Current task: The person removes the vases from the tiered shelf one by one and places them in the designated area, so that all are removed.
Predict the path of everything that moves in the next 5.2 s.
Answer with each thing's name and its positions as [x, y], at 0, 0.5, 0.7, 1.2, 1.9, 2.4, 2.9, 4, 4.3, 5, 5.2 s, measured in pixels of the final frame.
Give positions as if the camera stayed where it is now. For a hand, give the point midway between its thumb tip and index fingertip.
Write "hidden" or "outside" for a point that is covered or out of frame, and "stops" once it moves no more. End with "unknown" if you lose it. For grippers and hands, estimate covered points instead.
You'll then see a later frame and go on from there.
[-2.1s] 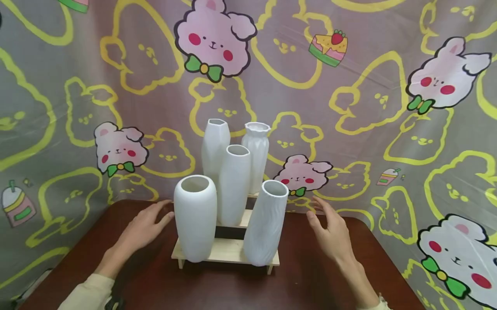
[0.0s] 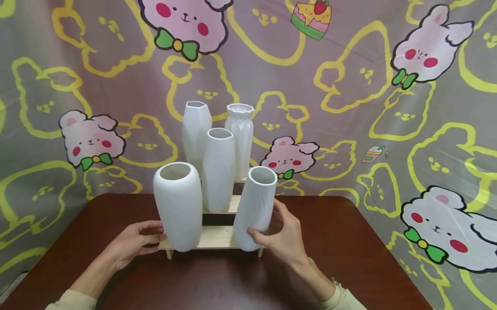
white vase with wavy leaf texture: [255, 210] [262, 207] [268, 202] [285, 192] [313, 178] [324, 174] [333, 180] [349, 195] stops
right hand: [257, 214] [264, 213] [270, 209] [285, 200] [312, 187] [323, 180] [333, 182] [350, 195] [352, 196] [363, 190] [369, 187]

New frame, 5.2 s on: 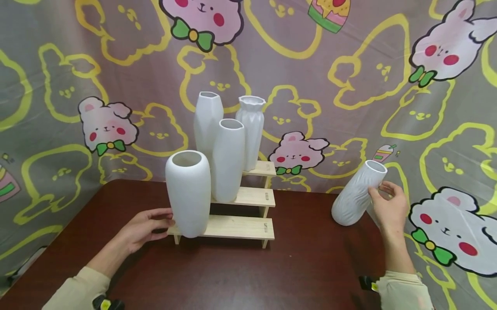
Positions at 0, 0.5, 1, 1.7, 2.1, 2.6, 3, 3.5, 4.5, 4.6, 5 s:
smooth wide rounded white vase: [189, 194] [189, 194] [189, 194] [189, 194] [189, 194] [189, 194] [190, 194] [190, 194] [196, 206] [199, 207] [217, 207]
right hand: [378, 185] [364, 178] [324, 181] [263, 199] [228, 206] [200, 206] [191, 203] [190, 202] [198, 215] [201, 216] [218, 218]

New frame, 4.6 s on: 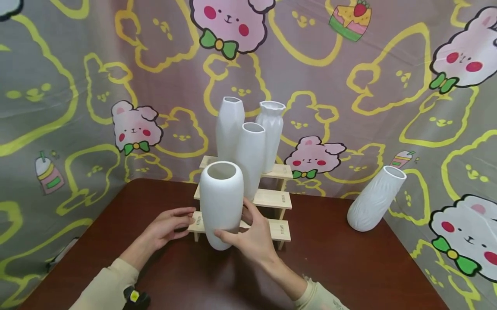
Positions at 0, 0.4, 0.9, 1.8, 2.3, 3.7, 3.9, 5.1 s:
smooth wide rounded white vase: [221, 205] [238, 206] [256, 205] [292, 203] [318, 199] [336, 193] stops
right hand: [224, 213] [240, 216] [258, 215] [292, 214] [317, 210] [337, 200] [338, 200] [341, 201]

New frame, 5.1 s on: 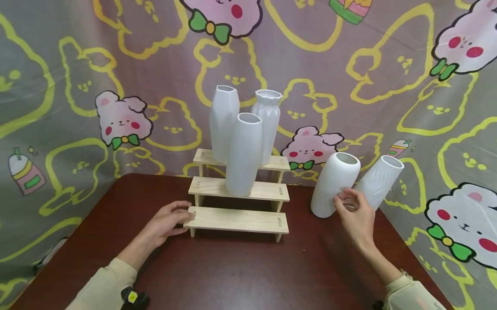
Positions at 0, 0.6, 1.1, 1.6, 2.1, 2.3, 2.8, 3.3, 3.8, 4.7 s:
slim smooth white vase: [244, 155] [244, 155] [244, 155] [244, 155] [244, 155] [244, 156] [245, 156] [245, 156] [254, 160] [296, 173]
right hand: [340, 194] [309, 187] [281, 186] [254, 178] [245, 173] [242, 171] [242, 171] [242, 171] [251, 176] [290, 191]

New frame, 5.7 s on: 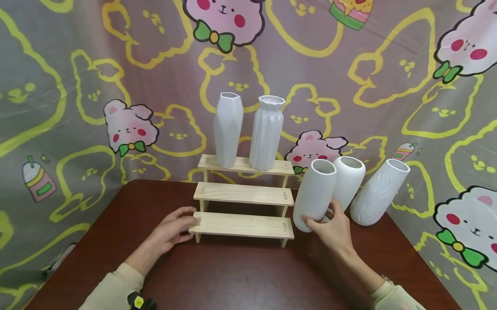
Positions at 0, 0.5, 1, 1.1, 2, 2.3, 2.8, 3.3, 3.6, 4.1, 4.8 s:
right hand: [313, 208] [312, 212] [310, 207] [310, 207] [310, 208] [319, 207] [321, 195] [305, 179] [290, 166] [270, 144] [264, 144]

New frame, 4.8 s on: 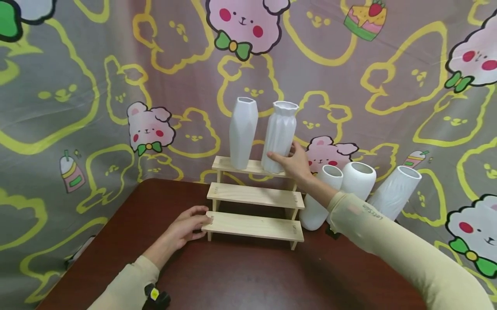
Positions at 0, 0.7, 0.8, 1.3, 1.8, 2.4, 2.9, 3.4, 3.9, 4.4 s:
ribbed white vase with ruffled rim: [279, 138] [279, 140] [280, 140] [285, 150] [294, 168] [317, 197] [340, 215] [374, 221] [386, 220] [384, 219]
right hand: [276, 147] [276, 149] [277, 151] [282, 162] [291, 181] [314, 209] [336, 227] [369, 233] [381, 230] [380, 228]

